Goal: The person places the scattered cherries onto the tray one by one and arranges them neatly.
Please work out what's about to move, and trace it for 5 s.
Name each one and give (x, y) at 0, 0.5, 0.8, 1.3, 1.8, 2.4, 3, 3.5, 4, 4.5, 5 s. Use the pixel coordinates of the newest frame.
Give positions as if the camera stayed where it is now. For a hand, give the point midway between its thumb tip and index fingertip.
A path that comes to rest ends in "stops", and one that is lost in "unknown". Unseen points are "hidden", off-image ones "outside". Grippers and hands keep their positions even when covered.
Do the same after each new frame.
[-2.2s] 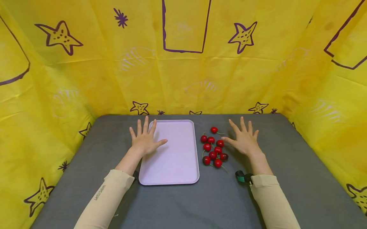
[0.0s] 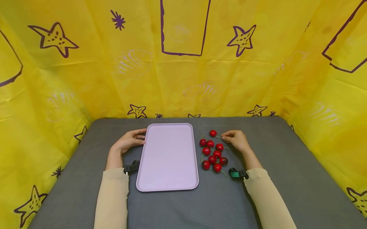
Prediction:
red cherry: (213, 134) (212, 133) (213, 133) (214, 130) (207, 124) (194, 124) (182, 125) (173, 127) (163, 130) (157, 131) (156, 132)
right hand: (221, 137) (221, 136) (222, 134) (221, 128) (214, 123) (201, 122) (188, 124) (179, 126) (169, 129) (162, 130) (162, 130)

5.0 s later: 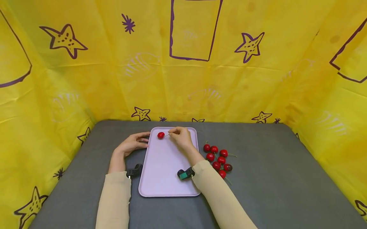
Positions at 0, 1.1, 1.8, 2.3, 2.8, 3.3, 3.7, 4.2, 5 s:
right hand: (167, 134) (172, 133) (178, 124) (192, 112) (213, 113) (228, 123) (233, 132) (233, 147) (232, 155)

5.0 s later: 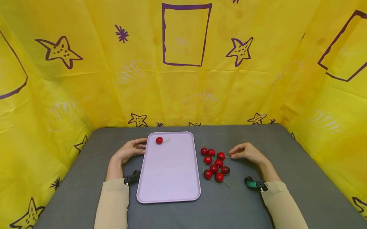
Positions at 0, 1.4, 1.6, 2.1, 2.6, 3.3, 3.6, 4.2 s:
red cherry: (221, 156) (221, 155) (221, 155) (221, 153) (220, 149) (214, 142) (210, 137) (198, 132)
right hand: (229, 157) (229, 158) (229, 158) (229, 156) (227, 153) (222, 145) (217, 140) (206, 135)

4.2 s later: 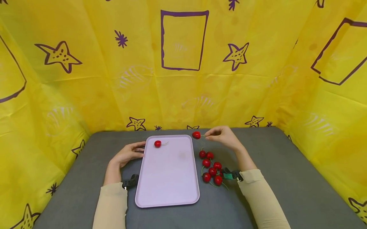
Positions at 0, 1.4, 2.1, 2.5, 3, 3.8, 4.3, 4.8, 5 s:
red cherry: (196, 135) (162, 141) (156, 147) (156, 149) (157, 151) stops
right hand: (204, 138) (169, 144) (163, 148) (162, 151) (162, 153) (162, 153) (162, 153) (167, 143) (171, 139)

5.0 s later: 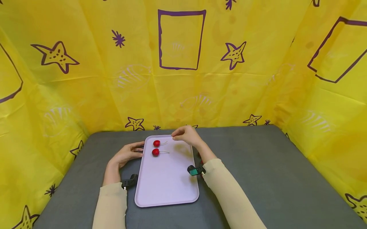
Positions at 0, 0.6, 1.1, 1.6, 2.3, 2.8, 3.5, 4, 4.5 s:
right hand: (170, 138) (188, 133) (202, 137) (215, 145) (220, 160) (222, 169) (222, 172) stops

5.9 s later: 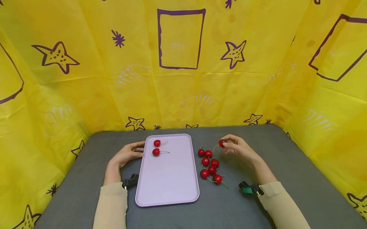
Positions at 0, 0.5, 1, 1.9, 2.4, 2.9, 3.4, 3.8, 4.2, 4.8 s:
dark red cherry: (222, 143) (216, 139) (203, 139) (178, 138) (168, 142) (163, 148) (160, 154) (159, 157) stops
right hand: (221, 144) (213, 138) (202, 139) (175, 138) (164, 142) (158, 150) (155, 157) (154, 159) (154, 161) (154, 162)

